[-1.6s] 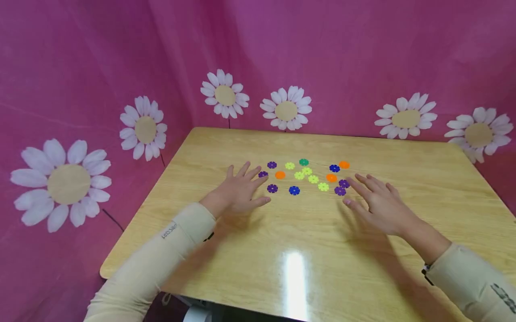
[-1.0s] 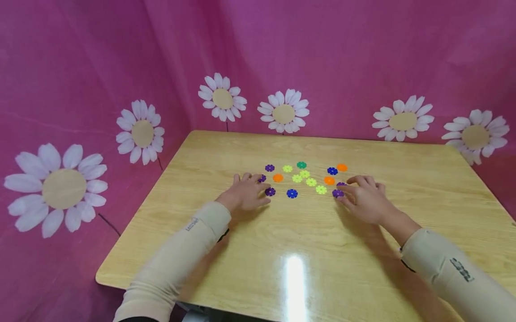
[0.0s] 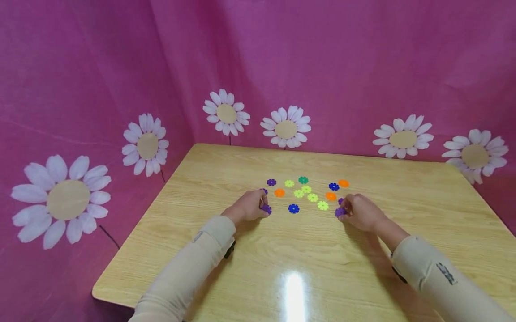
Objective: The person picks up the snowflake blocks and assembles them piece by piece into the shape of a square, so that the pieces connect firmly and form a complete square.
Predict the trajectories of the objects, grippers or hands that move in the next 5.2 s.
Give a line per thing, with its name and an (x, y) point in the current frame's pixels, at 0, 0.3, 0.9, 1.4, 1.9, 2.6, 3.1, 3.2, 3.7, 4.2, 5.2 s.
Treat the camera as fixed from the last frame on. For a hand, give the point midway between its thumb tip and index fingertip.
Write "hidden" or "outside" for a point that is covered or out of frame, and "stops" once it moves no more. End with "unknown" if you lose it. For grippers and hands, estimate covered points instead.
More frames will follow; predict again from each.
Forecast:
purple snowflake block: (267, 209) (269, 210) (294, 209) (299, 206) (302, 206) (296, 200) (285, 193) (286, 194) stops
purple snowflake block: (339, 212) (339, 210) (318, 211) (310, 208) (310, 203) (304, 196) (294, 191) (295, 191) stops
blue snowflake block: (293, 208) (293, 208) (293, 208) (293, 208) (293, 208) (293, 208) (293, 208) (293, 208) (293, 208) (299, 196) (314, 194)
left hand: (270, 208) (272, 205) (296, 205) (299, 201) (304, 200) (299, 195) (289, 188) (289, 188) (291, 188) stops
right hand: (339, 211) (341, 208) (321, 211) (313, 209) (315, 204) (308, 199) (312, 202) (307, 203) (295, 208) (301, 195) (319, 193)

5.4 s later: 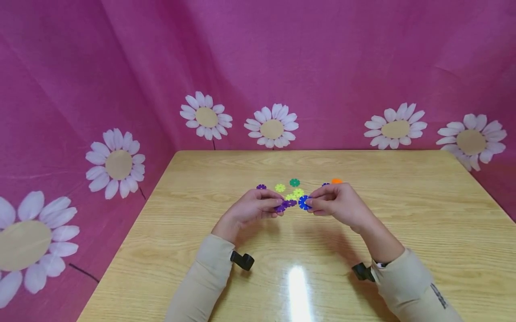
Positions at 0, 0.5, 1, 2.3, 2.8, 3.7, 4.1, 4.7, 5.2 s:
left hand: (284, 199) (286, 198) (287, 199) (292, 204) (289, 200) (291, 200) (300, 202) stops
right hand: (310, 201) (308, 202) (308, 203) (311, 206) (307, 203) (305, 205) (304, 204) (319, 202) (319, 207)

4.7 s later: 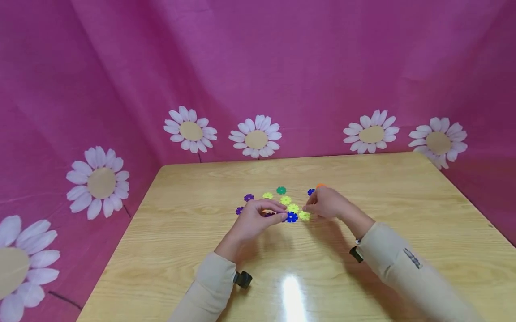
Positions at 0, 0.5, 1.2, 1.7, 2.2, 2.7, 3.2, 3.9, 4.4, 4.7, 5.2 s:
blue snowflake block: (292, 216) (291, 216) (289, 213) (285, 211) (286, 210) (285, 210) (284, 210) (283, 215) (281, 217) stops
yellow snowflake block: (304, 216) (303, 213) (303, 210) (298, 208) (297, 209) (293, 207) (293, 206) (291, 210) (288, 212) stops
left hand: (289, 212) (289, 211) (285, 208) (283, 206) (282, 205) (283, 205) (282, 203) (286, 207) stops
right hand: (305, 208) (305, 212) (305, 208) (302, 207) (301, 208) (297, 211) (296, 209) (293, 211) (295, 212) (301, 208) (333, 196)

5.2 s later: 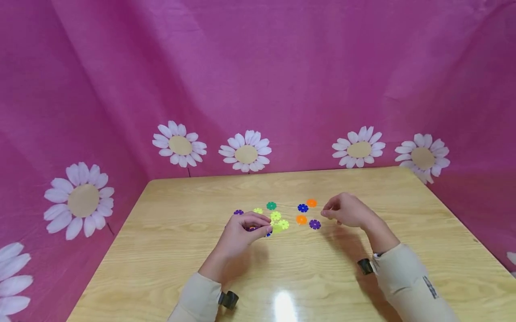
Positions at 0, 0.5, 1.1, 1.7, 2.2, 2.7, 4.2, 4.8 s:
blue snowflake block: (268, 233) (270, 234) (270, 235) (269, 234) (267, 233) (267, 233) (270, 233) (269, 246)
yellow snowflake block: (276, 228) (279, 231) (278, 231) (277, 231) (275, 228) (275, 228) (278, 228) (274, 239)
yellow snowflake block: (284, 224) (284, 224) (285, 223) (284, 225) (287, 228) (284, 227) (284, 225) (280, 235)
right hand: (322, 212) (289, 220) (288, 222) (288, 220) (290, 219) (289, 217) (289, 218) (285, 225)

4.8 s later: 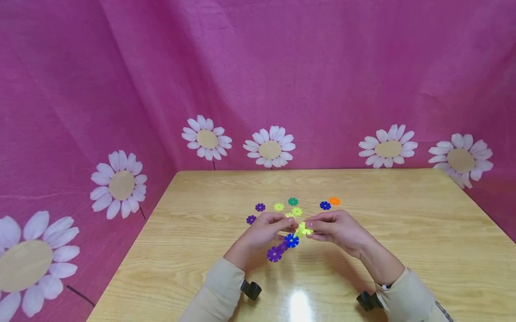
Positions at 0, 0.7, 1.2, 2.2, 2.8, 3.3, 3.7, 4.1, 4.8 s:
purple snowflake block: (274, 255) (268, 264) (269, 262) (269, 259) (274, 260) (275, 260) (275, 259) (275, 260) (270, 258)
purple snowflake block: (282, 248) (276, 257) (276, 254) (277, 251) (280, 252) (280, 251) (280, 250) (280, 251) (276, 249)
blue snowflake block: (291, 241) (284, 248) (283, 246) (284, 242) (286, 243) (285, 242) stops
yellow snowflake block: (304, 229) (298, 236) (297, 230) (296, 229) stops
purple snowflake block: hidden hidden hidden (337, 222) (330, 216) (316, 224) (305, 227) (303, 228) (301, 227)
right hand: (308, 221) (303, 227) (320, 213) (338, 220) (332, 214) (319, 222) (309, 229) (308, 231) (303, 231)

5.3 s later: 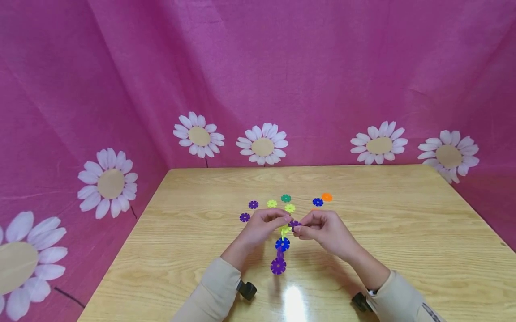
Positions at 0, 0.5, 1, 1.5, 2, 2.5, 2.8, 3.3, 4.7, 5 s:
orange snowflake block: (315, 213) (315, 213) (315, 213) (315, 213) (314, 213) (313, 212) (312, 212) (310, 217) (300, 227) (299, 229)
right hand: (298, 225) (295, 229) (311, 226) (320, 211) (318, 212) (317, 208) (316, 208) (312, 209) (304, 220) (303, 222)

